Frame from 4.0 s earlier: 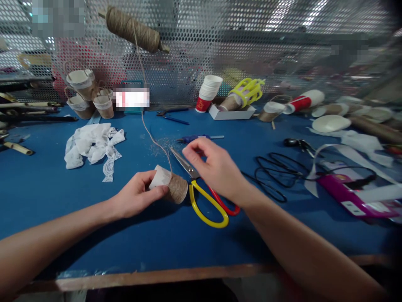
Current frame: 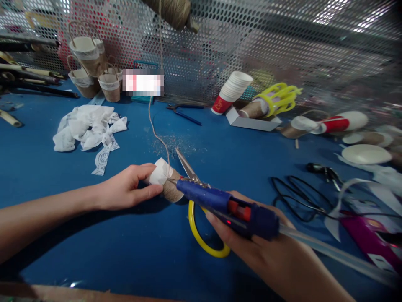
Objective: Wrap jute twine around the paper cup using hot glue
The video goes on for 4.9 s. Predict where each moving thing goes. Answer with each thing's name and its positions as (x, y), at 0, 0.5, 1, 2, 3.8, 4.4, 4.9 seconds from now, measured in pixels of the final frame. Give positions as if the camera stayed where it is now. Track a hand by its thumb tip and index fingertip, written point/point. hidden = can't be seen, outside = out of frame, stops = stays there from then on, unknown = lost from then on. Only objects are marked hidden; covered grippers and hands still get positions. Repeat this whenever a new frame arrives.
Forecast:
blue hot glue gun: hidden (231, 199) (233, 203) (231, 191) (229, 190) (232, 193) (226, 188)

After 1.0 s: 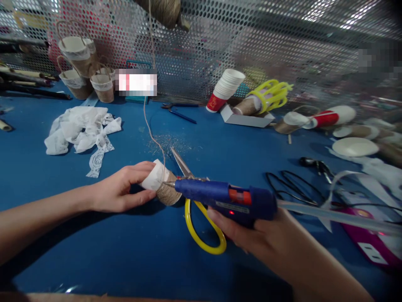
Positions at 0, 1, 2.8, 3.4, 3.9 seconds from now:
blue hot glue gun: (226, 199) (224, 188) (223, 187) (225, 189) (219, 184)
right hand: (210, 213)/(221, 229) (211, 206)/(232, 231) (210, 201)/(221, 220) (211, 204)/(232, 231) (210, 201)/(228, 225)

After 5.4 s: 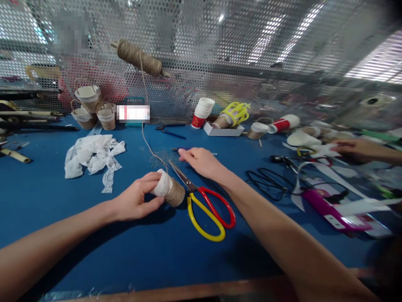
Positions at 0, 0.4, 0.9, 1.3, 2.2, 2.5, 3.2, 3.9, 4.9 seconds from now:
blue hot glue gun: (187, 151) (189, 152) (195, 154) stops
jute twine strand: (144, 138) (152, 137) (158, 138) (160, 138) (156, 140) stops
left hand: (164, 198)/(170, 197) (164, 197)/(170, 195) (165, 199)/(174, 191) (166, 200)/(174, 187) (166, 205)/(177, 197) (165, 207)/(176, 202) (171, 209)/(172, 197) (172, 200)/(169, 199) (169, 205)/(170, 202)
right hand: (178, 152)/(179, 164) (172, 160)/(175, 163) (181, 164)/(183, 169) (185, 164)/(186, 170) (176, 172)/(177, 179) (176, 173)/(179, 181) (178, 174)/(179, 181) (173, 181)/(172, 184) (175, 178)/(176, 183)

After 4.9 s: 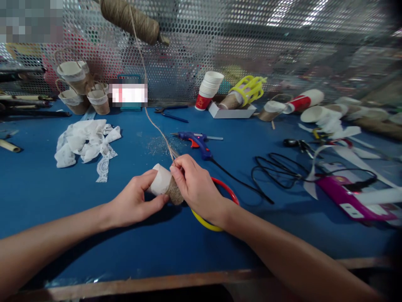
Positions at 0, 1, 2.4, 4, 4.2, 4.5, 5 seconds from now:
twine-wrapped white paper cup: (166, 185) (171, 174) (161, 179) (166, 173) stops
blue hot glue gun: (196, 140) (196, 140) (196, 140) (211, 159) (213, 165) (213, 169) (213, 177)
left hand: (167, 196)/(169, 192) (148, 156)/(146, 164) (164, 187)/(166, 186) (160, 180)/(160, 182) (161, 180)/(163, 177) (160, 179)/(164, 170) (161, 177)/(165, 169)
right hand: (174, 167)/(175, 172) (183, 156)/(186, 163) (166, 172)/(167, 176) (204, 174)/(215, 185) (204, 178)/(212, 187) (205, 183)/(218, 199) (206, 192)/(203, 192)

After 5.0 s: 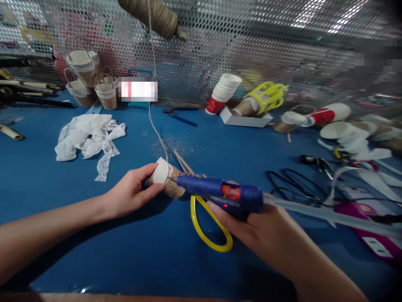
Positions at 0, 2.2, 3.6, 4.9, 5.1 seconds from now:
blue hot glue gun: (222, 193) (227, 187) (225, 185) (203, 139) (195, 139)
right hand: (212, 208)/(208, 206) (218, 199)/(217, 210) (220, 197)/(211, 202) (204, 141)/(208, 149) (195, 142)/(196, 149)

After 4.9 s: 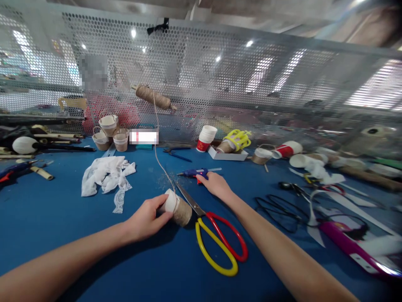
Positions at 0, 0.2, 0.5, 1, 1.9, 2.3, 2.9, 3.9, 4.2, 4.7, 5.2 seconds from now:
twine-wrapped white paper cup: (177, 208) (177, 208) (177, 208) (181, 216) (185, 224) (185, 224) (187, 225) (185, 226) (180, 227) stops
jute twine strand: (157, 159) (157, 159) (158, 162) (176, 152) (177, 154) (176, 154) (177, 154) (175, 153) (172, 156) stops
left hand: (171, 213)/(177, 205) (172, 213)/(177, 206) (171, 214)/(174, 205) (176, 220)/(179, 210) (179, 228)/(183, 217) (178, 230)/(183, 221) (177, 233)/(182, 225) (182, 233)/(184, 230) (189, 239)/(183, 230) stops
right hand: (199, 175)/(203, 182) (192, 176)/(194, 182) (170, 186)/(168, 192) (191, 195)/(192, 200) (195, 200)/(197, 207) (193, 202)/(195, 209) (192, 205)/(195, 213) (190, 205)/(193, 215) (186, 214)/(185, 220) stops

